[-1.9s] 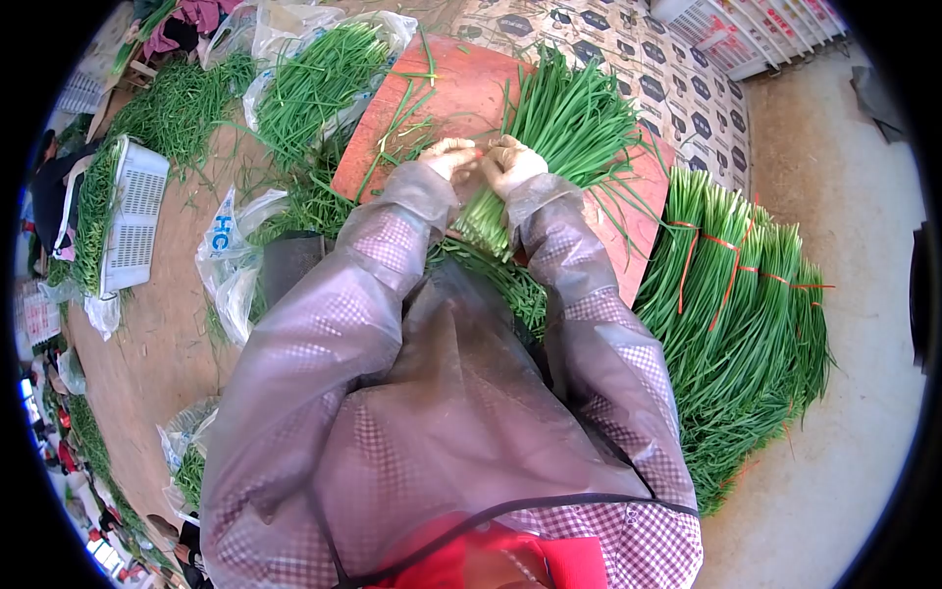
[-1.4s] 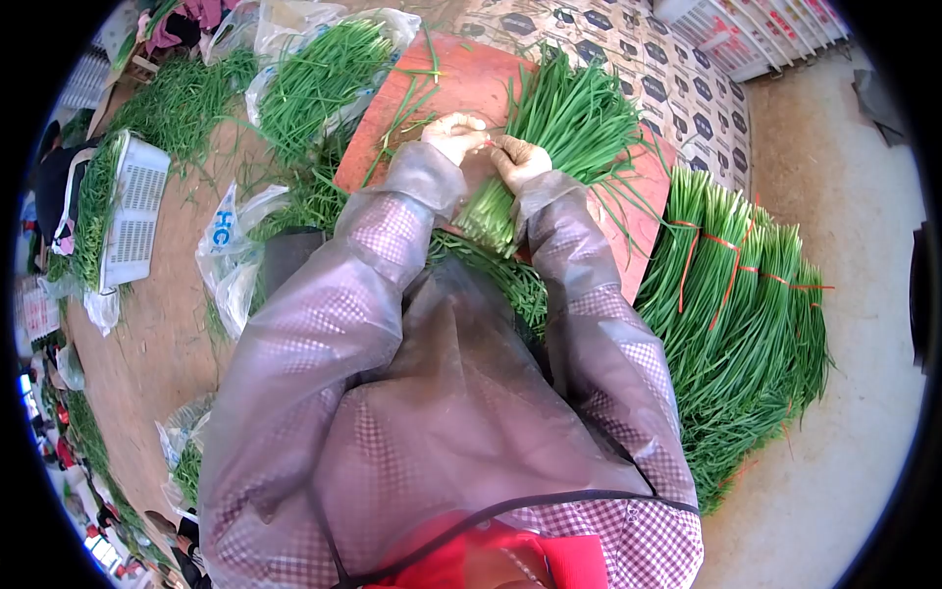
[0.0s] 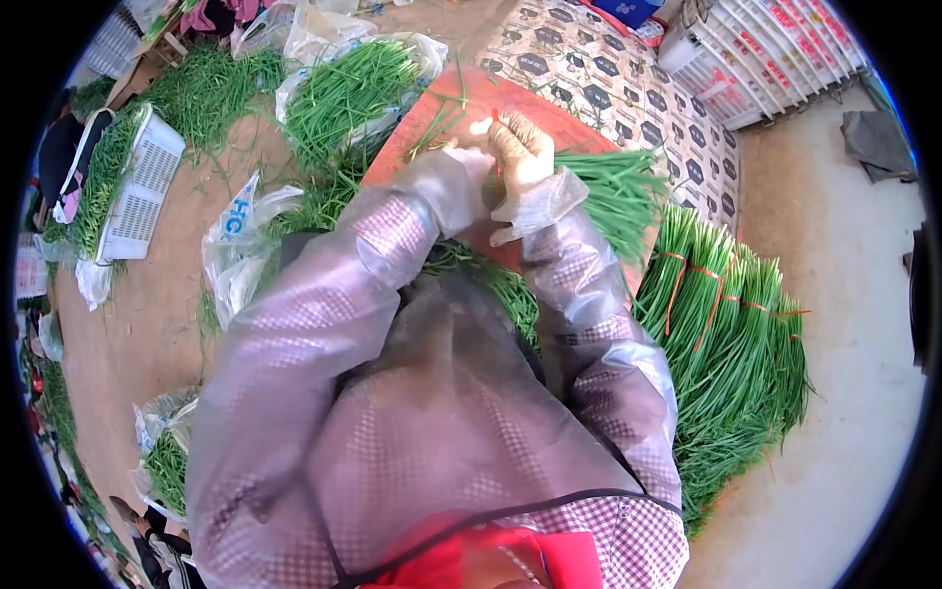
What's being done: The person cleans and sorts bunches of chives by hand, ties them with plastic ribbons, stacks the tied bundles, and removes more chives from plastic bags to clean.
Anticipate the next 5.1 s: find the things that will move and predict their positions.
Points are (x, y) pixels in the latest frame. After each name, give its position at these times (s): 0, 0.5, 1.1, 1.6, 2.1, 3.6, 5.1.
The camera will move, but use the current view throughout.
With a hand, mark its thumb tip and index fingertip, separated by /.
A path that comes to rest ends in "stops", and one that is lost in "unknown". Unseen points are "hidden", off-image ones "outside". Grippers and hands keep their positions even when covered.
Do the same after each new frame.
thick bundle of chives: (577, 188) (578, 219) (554, 227) (564, 233) (558, 236) (655, 350) (688, 344)
red plastic ribbon tie: (497, 118) (491, 174) (486, 227) (483, 237) (488, 228) (584, 174) (695, 279)
left hand: (487, 208)/(483, 176) (483, 223)/(481, 207) (476, 231)/(493, 189) (469, 241)/(492, 182) (467, 241)/(493, 184) (625, 285)/(635, 215) (352, 197)/(362, 168)
right hand: (498, 125)/(484, 125) (484, 164)/(476, 165) (452, 278)/(450, 273) (520, 235)/(523, 224) (553, 303)/(543, 289) (575, 345)/(631, 285) (669, 356)/(693, 347)

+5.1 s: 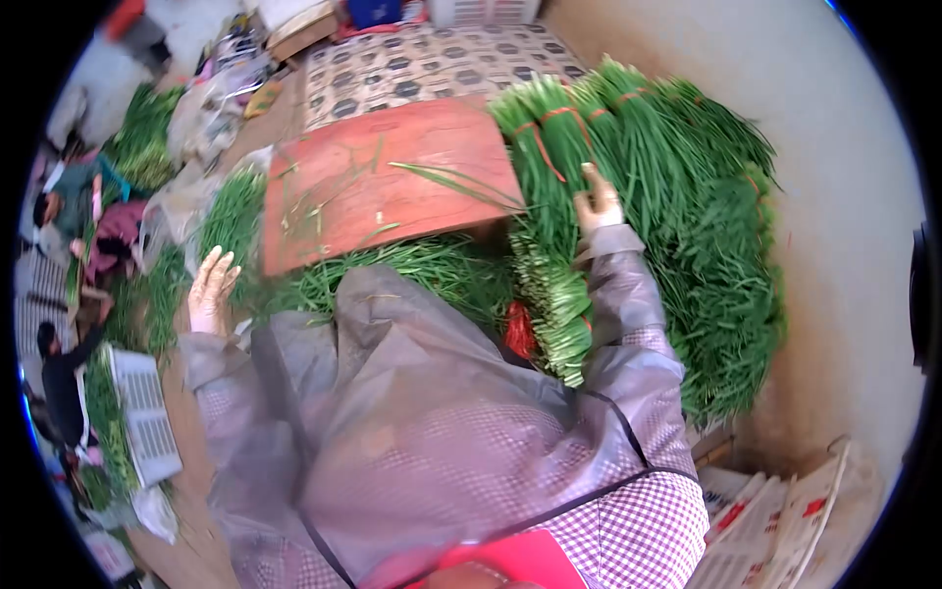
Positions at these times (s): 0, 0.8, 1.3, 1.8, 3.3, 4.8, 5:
thick bundle of chives: (556, 162) (525, 160) stops
few loose chive stalks: (453, 181) (356, 217) (354, 227) (285, 214) (222, 237) (385, 151) (392, 151)
handful of red plastic ribbons: hidden hidden hidden hidden (424, 196) (357, 149) (365, 152)
left hand: (216, 269)/(218, 251) (212, 309)/(202, 286) (314, 267)/(317, 273) (273, 280)/(286, 277) (229, 295)/(240, 285) (365, 204)/(361, 181) (374, 208)/(368, 181)
right hand: (579, 197)/(590, 170) (380, 188)/(377, 184) (379, 244)/(374, 235) (502, 361)/(506, 364) (507, 196)/(489, 209) (394, 178)/(389, 174) (402, 177)/(397, 173)

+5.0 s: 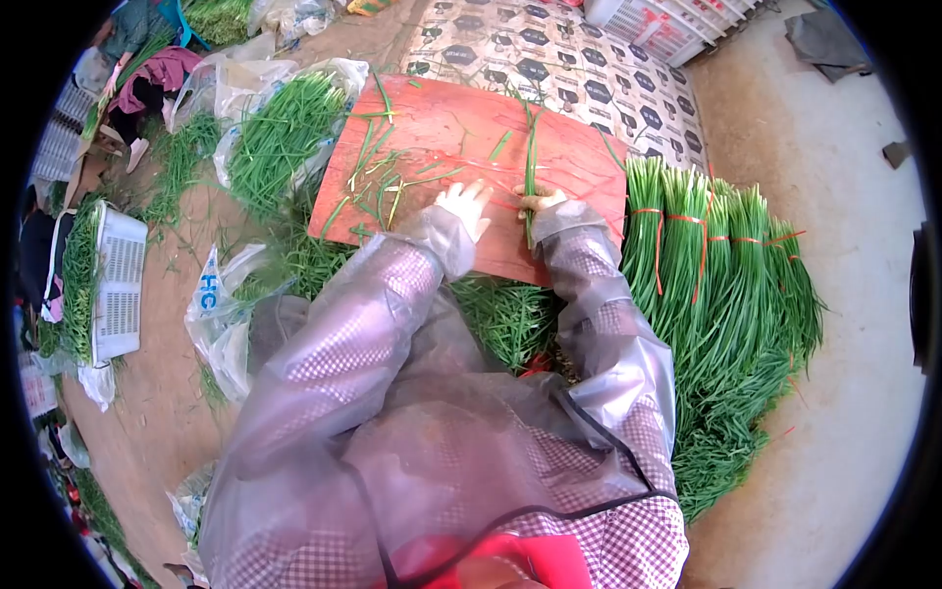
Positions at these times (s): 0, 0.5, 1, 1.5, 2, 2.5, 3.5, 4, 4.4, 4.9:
few loose chive stalks: (530, 172) (529, 187) (586, 194) (519, 200) (465, 210) (375, 231) stops
handful of red plastic ribbons: (508, 165) (536, 176) (537, 192) (437, 185) stops
clear plastic bag with blue lettering: (222, 315) (222, 315) (222, 315) (222, 315) (222, 315) (212, 351) (219, 338) (214, 314) (219, 307) (219, 308)
left hand: (483, 222)/(488, 189) (482, 253)/(489, 213) (489, 254)/(492, 212) (488, 256)/(491, 213) (463, 275)/(461, 214) (201, 399)/(204, 395) (173, 350)/(164, 353) (200, 322)/(204, 323) (222, 323)/(227, 326) (251, 340)/(238, 330)
right hand: (522, 200)/(516, 189) (531, 214)/(522, 205) (570, 224)/(567, 229) (514, 234)/(516, 235) (462, 202)/(457, 196) (252, 306)/(251, 301) (187, 308)/(190, 312) (207, 279)/(198, 259) (221, 288)/(212, 262) (214, 256)/(216, 249)

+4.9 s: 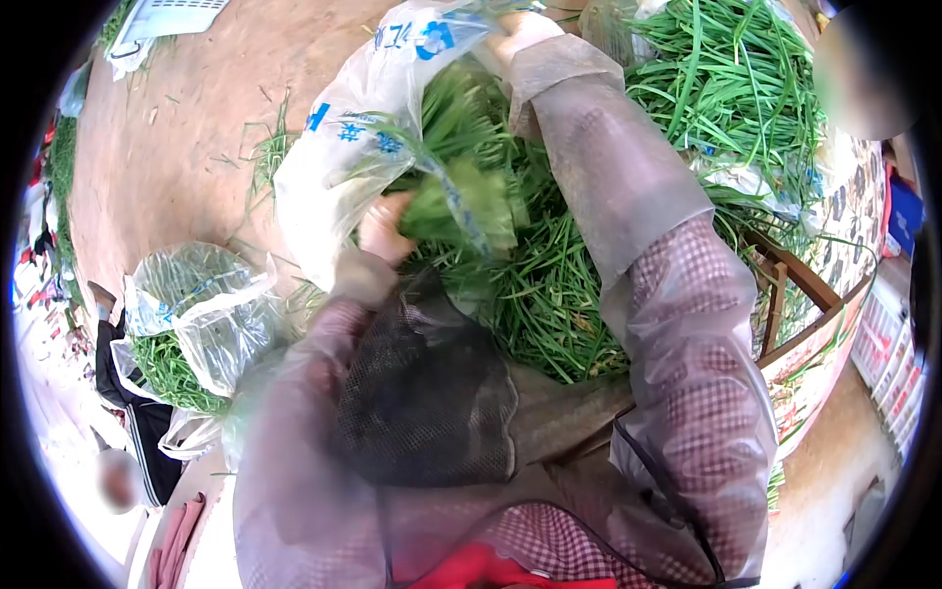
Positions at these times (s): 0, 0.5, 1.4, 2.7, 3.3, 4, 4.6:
clear plastic bag with blue lettering: (405, 118) (406, 135) (406, 135) (406, 144) (344, 337) stops
bunch of chives: (453, 206) (425, 179) (458, 241) (480, 315) outside outside outside
left hand: (422, 226)/(409, 184) (421, 219)/(408, 190) (456, 289)/(437, 242) (276, 200)/(256, 180) outside outside outside
right hand: (488, 41)/(495, 28) (526, 173)/(519, 179) (452, 252)/(451, 189) (495, 307)/(498, 236) outside unknown

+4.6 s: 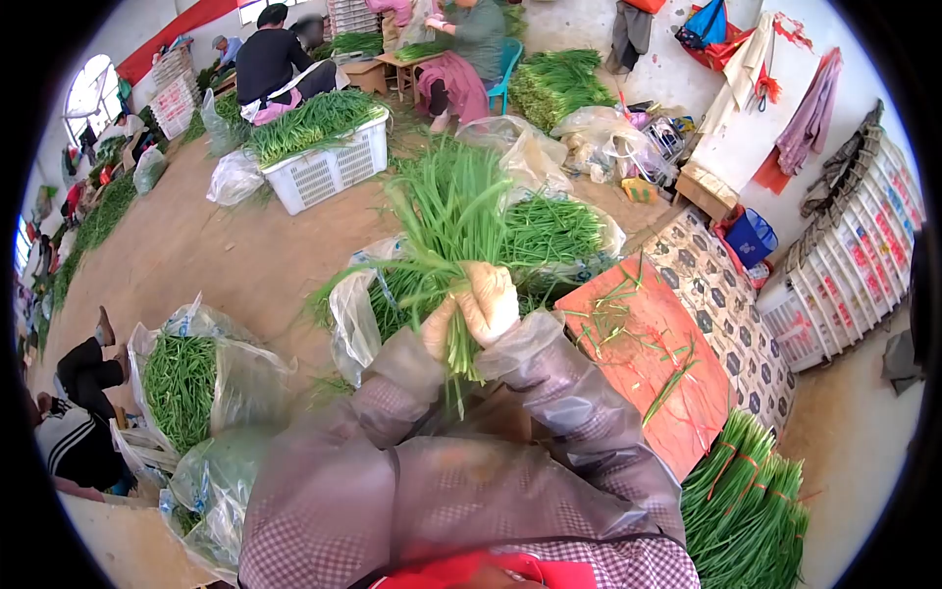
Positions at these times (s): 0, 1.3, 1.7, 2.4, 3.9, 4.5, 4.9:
bunch of chives: (456, 250) (580, 248) (616, 257) (511, 313) (426, 321) stops
left hand: (448, 295)/(484, 286) (546, 329)/(526, 275) (575, 347)/(565, 281) (536, 293)/(546, 273) (357, 282)/(363, 290) (345, 269)/(354, 282) (338, 273)/(346, 286)
right hand: (464, 281)/(461, 263) (553, 290)/(572, 249) (593, 276)/(596, 248) (505, 344)/(493, 314) (510, 333)/(506, 341) (546, 365)/(538, 365) (484, 375)/(482, 372)

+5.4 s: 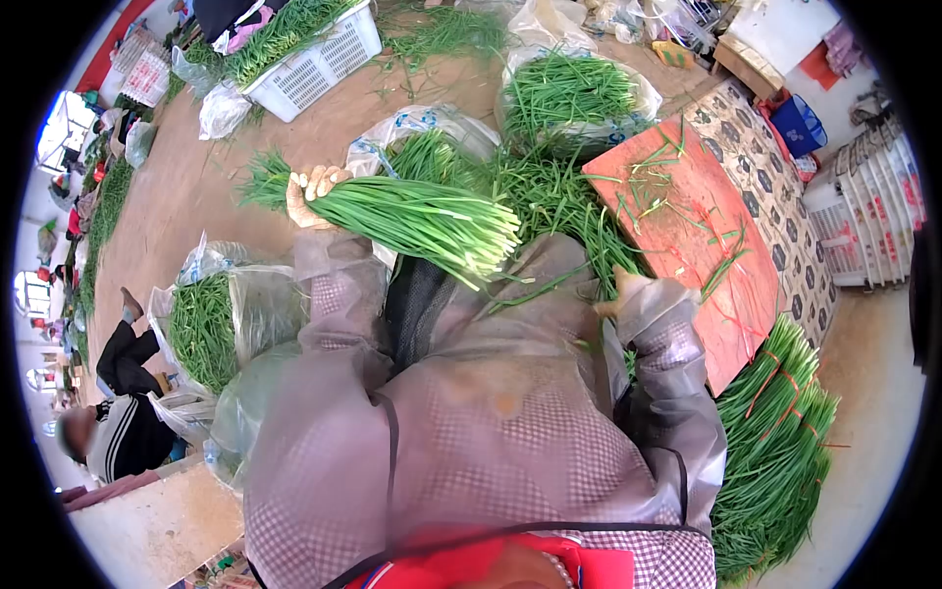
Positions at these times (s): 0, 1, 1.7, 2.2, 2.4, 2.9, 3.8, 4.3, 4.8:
bunch of chives: (405, 215) (411, 208) (414, 214) (421, 222) (422, 227) (422, 236) (426, 204) (437, 199) (458, 188)
left hand: (292, 177)/(300, 186) (314, 160)/(320, 167) (321, 160)/(329, 165) (314, 167)/(320, 176) (315, 163)/(321, 171) (317, 156)/(324, 166) (336, 163)/(344, 172) (357, 149)/(365, 158) (379, 139)/(385, 149)
right hand: (592, 300)/(601, 274) (494, 259)/(499, 217) (509, 250)/(507, 260) (594, 262)/(591, 233) (527, 233)/(519, 218) (527, 282)/(513, 202) (535, 245)/(530, 235) (543, 220)/(549, 204) (606, 255)/(603, 253)

